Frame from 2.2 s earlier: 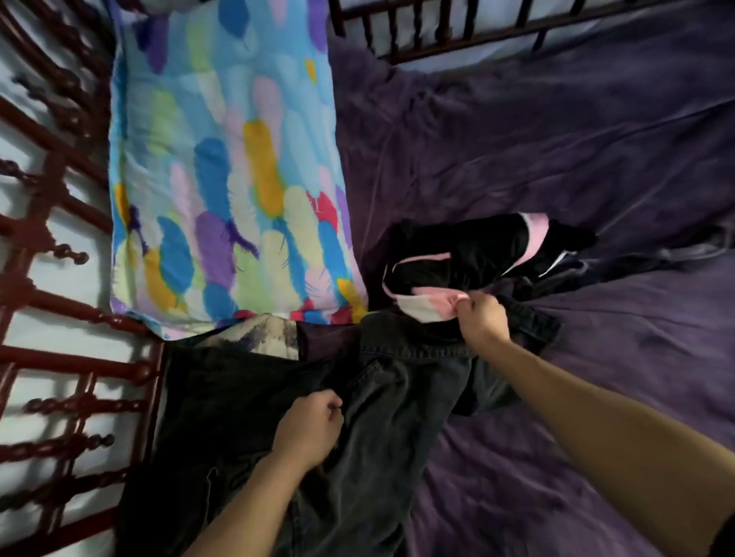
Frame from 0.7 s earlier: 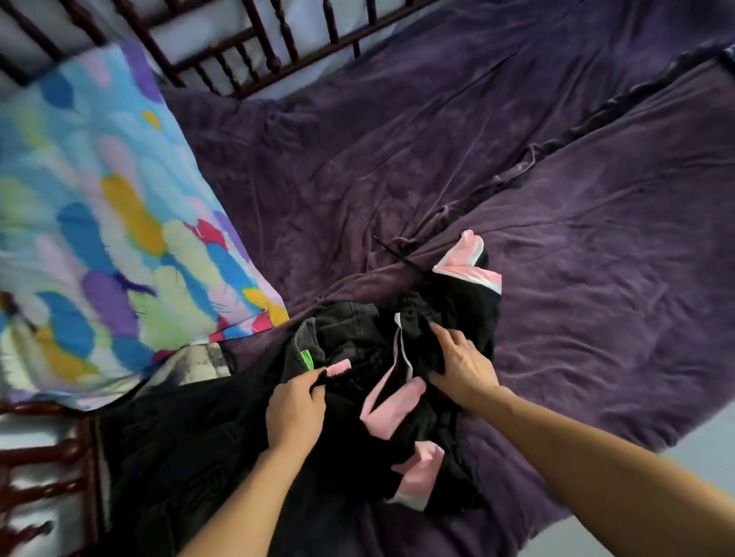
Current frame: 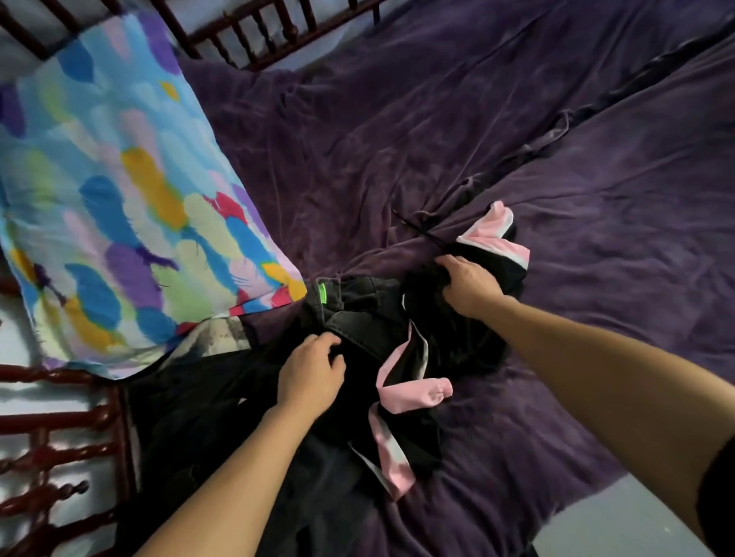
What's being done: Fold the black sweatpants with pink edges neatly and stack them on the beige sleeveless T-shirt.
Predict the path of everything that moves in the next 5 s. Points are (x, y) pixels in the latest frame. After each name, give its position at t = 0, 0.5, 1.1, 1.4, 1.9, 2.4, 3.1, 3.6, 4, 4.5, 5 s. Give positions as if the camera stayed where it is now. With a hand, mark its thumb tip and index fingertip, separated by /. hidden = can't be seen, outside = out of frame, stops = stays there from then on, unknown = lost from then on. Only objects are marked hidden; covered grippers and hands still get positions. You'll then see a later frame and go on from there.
black sweatpants with pink edges: (442, 339) (477, 318) (392, 356) outside outside hidden hidden hidden outside outside outside
left hand: (340, 352)/(338, 336) (440, 314)/(443, 300) (299, 394)/(312, 381) outside/(163, 519) unknown
right hand: (446, 289)/(437, 261) (528, 321)/(520, 296) (478, 330)/(476, 318) (350, 400)/(319, 327) outside unknown

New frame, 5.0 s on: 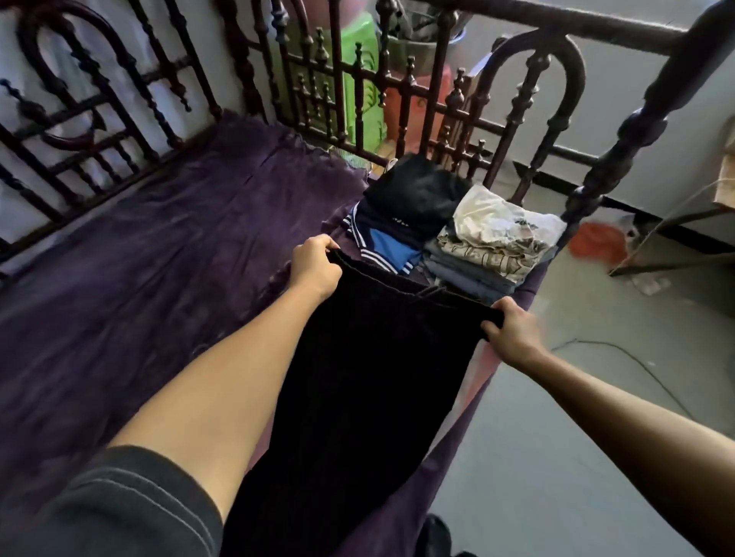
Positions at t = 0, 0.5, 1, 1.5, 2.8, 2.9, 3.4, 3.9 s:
black sweatpants with pink edges: (350, 413) (360, 391) (338, 434) (243, 527) (308, 463) (318, 447) (336, 422) (332, 407)
left hand: (324, 267)/(337, 252) (293, 386)/(296, 382) outside outside outside (316, 545)/(321, 539) (391, 478)/(383, 471) (321, 459)/(320, 451)
right hand: (484, 323)/(490, 315) (428, 349)/(425, 336) (277, 444)/(273, 439) (198, 483)/(203, 476) (382, 473)/(371, 459) (423, 426)/(413, 414) (468, 355)/(471, 358) (425, 313)/(428, 311)

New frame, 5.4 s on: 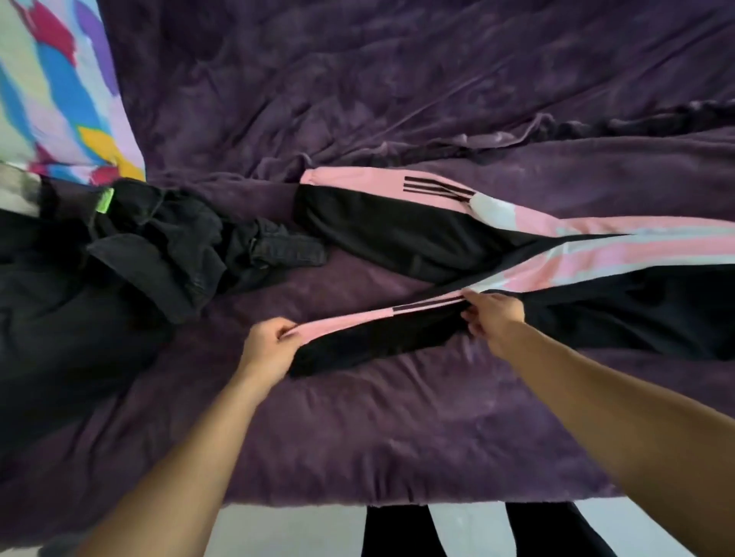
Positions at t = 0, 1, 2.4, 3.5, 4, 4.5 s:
black sweatpants with pink edges: (528, 281) (494, 210) (667, 265) (633, 246) (567, 212) (501, 234)
left hand: (302, 338)/(304, 336) (321, 179)/(295, 172) (578, 282)/(564, 267) (499, 275)/(486, 258) (415, 280)/(408, 272) (455, 206)/(423, 195)
right hand: (460, 292)/(466, 302) (499, 177)/(511, 162) outside (665, 260)/(676, 258) (518, 212)/(543, 188) (529, 246)/(555, 218)

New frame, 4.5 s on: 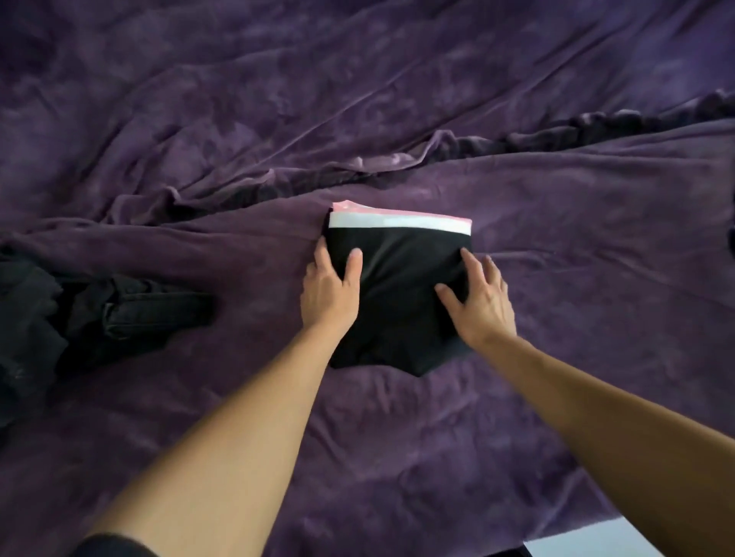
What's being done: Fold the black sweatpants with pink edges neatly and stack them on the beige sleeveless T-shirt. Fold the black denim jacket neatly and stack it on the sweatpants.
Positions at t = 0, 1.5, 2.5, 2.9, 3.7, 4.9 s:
black sweatpants with pink edges: (399, 289) outside outside outside outside outside
left hand: (354, 252)/(321, 238) outside outside outside outside outside
right hand: (439, 286)/(463, 252) outside outside outside outside outside

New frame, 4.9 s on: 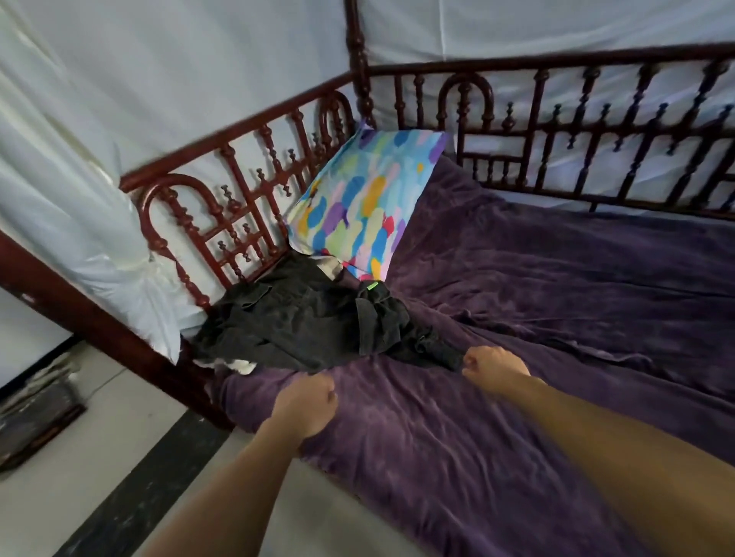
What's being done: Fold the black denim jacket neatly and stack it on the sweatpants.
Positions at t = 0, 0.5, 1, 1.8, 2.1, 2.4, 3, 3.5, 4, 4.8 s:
black denim jacket: (310, 322) (310, 322) (305, 321) (287, 292) (276, 276) (264, 268) (237, 246) (241, 275) (237, 261) (239, 262)
left hand: (333, 388)/(330, 391) (348, 338)/(350, 337) (361, 334)/(382, 315) (307, 182)/(303, 196) (246, 145)/(237, 164) (237, 140)/(218, 153) (203, 111)/(196, 116) (237, 109)/(219, 122) (234, 125)/(230, 131) (255, 242)/(277, 222)
right hand: (465, 370)/(464, 365) (432, 356)/(438, 361) (413, 357)/(432, 335) (349, 250)/(370, 221) (316, 204)/(320, 216) (314, 192)/(319, 189) (300, 203)/(280, 204) (278, 271)/(276, 271) (327, 219)/(310, 231) (302, 142)/(294, 149)

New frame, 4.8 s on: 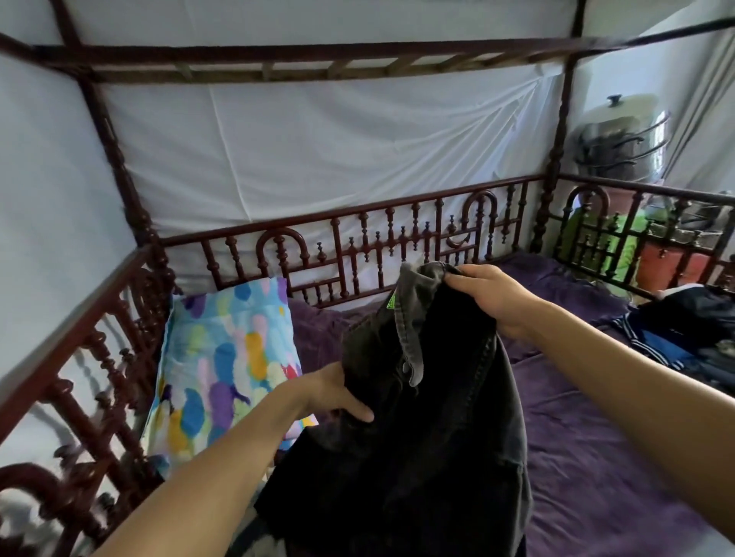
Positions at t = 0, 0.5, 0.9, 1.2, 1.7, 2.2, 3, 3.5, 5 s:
black denim jacket: (419, 442) (466, 389) (420, 395) (406, 414) (438, 423) (548, 404) (650, 352) (673, 392) (628, 419)
left hand: (369, 422)/(375, 384) (374, 267)/(369, 295) (356, 295)/(330, 306) (340, 311)/(320, 312) (359, 282)/(344, 287) (491, 250)/(469, 271) (636, 263)/(622, 266) (635, 332)/(629, 329) (599, 446)/(593, 447)
right hand: (439, 279)/(431, 288) (516, 203)/(522, 215) (539, 267)/(555, 271) (526, 285)/(531, 286) (545, 338)/(538, 323) (637, 356)/(652, 362) outside outside (671, 420)/(662, 421)

